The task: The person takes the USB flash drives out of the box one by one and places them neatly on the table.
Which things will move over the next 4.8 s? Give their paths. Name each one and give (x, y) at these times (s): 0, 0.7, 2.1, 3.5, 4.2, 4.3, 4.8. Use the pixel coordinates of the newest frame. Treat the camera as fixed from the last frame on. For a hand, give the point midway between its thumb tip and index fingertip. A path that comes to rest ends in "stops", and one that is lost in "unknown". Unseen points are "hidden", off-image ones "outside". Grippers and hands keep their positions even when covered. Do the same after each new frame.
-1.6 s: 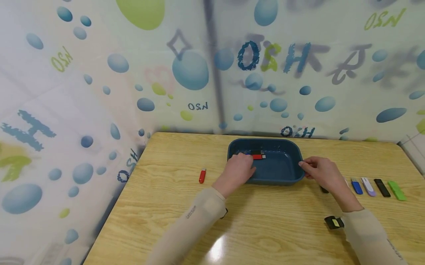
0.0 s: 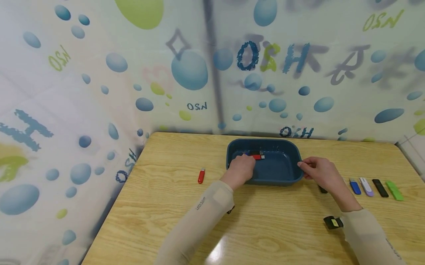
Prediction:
dark red USB flash drive: hidden (252, 163) (217, 157) (192, 174) stops
left hand: (248, 168) (246, 169) (215, 159) (189, 174) stops

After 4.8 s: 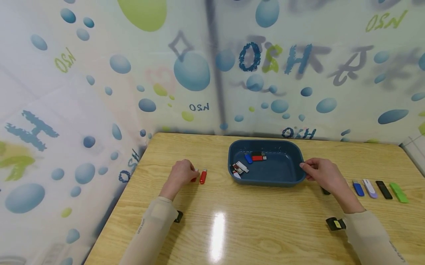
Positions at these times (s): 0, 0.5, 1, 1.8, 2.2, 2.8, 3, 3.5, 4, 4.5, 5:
left hand: (192, 176) (204, 159) (235, 155) (245, 158) (247, 158) (247, 156) (247, 156) (247, 158) (248, 161) (247, 158) (243, 155)

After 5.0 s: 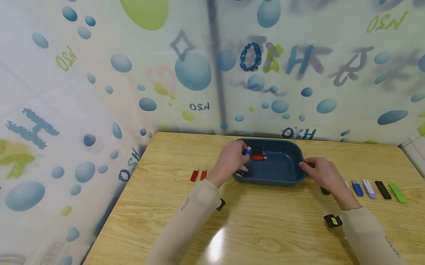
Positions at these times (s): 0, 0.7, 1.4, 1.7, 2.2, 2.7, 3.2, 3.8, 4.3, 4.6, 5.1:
blue USB flash drive: (246, 151) (221, 152) (196, 161) (189, 165) (186, 170) (187, 170) (186, 170) (186, 172) stops
left hand: (243, 154) (219, 153) (193, 163) (187, 167) (184, 172) (183, 175) (182, 172) (214, 150) (243, 152) (253, 155) (259, 158)

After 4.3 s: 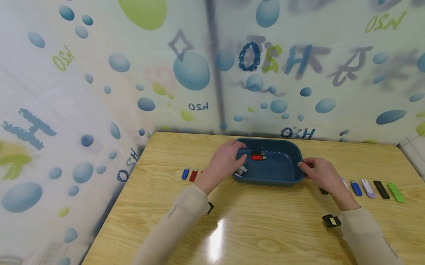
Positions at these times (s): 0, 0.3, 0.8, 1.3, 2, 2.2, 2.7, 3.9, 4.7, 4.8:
red USB flash drive: (258, 158) (258, 158) (258, 158) (264, 157) (262, 161) (263, 162) (263, 161) (251, 153) (228, 153) (226, 153)
left hand: (242, 152) (252, 155) (258, 158) (258, 161) (257, 162) (258, 162) (257, 161) (247, 156) (226, 156) (224, 156)

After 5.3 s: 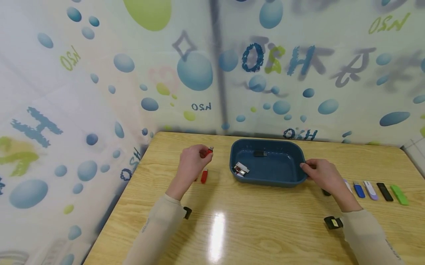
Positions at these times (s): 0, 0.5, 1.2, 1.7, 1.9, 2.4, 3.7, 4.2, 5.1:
red USB flash drive: (208, 152) (191, 157) (179, 167) (179, 169) (179, 169) (179, 169) (178, 174) stops
left hand: (208, 154) (190, 159) (176, 170) (175, 175) (174, 175) (174, 175) (246, 149) (260, 155) (259, 156)

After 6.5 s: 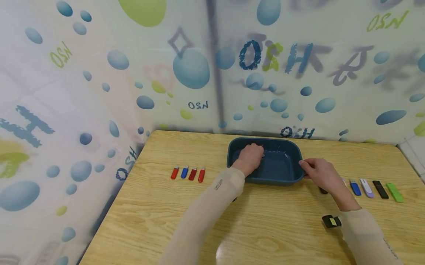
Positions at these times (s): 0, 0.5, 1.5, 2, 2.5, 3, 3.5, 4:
black USB flash drive: (262, 155) (260, 154) (249, 150) (239, 152) (216, 149) (192, 151) (178, 156) (167, 164)
left hand: (258, 156) (256, 159) (246, 152) (238, 152) (216, 149) (192, 152) (177, 157) (166, 166)

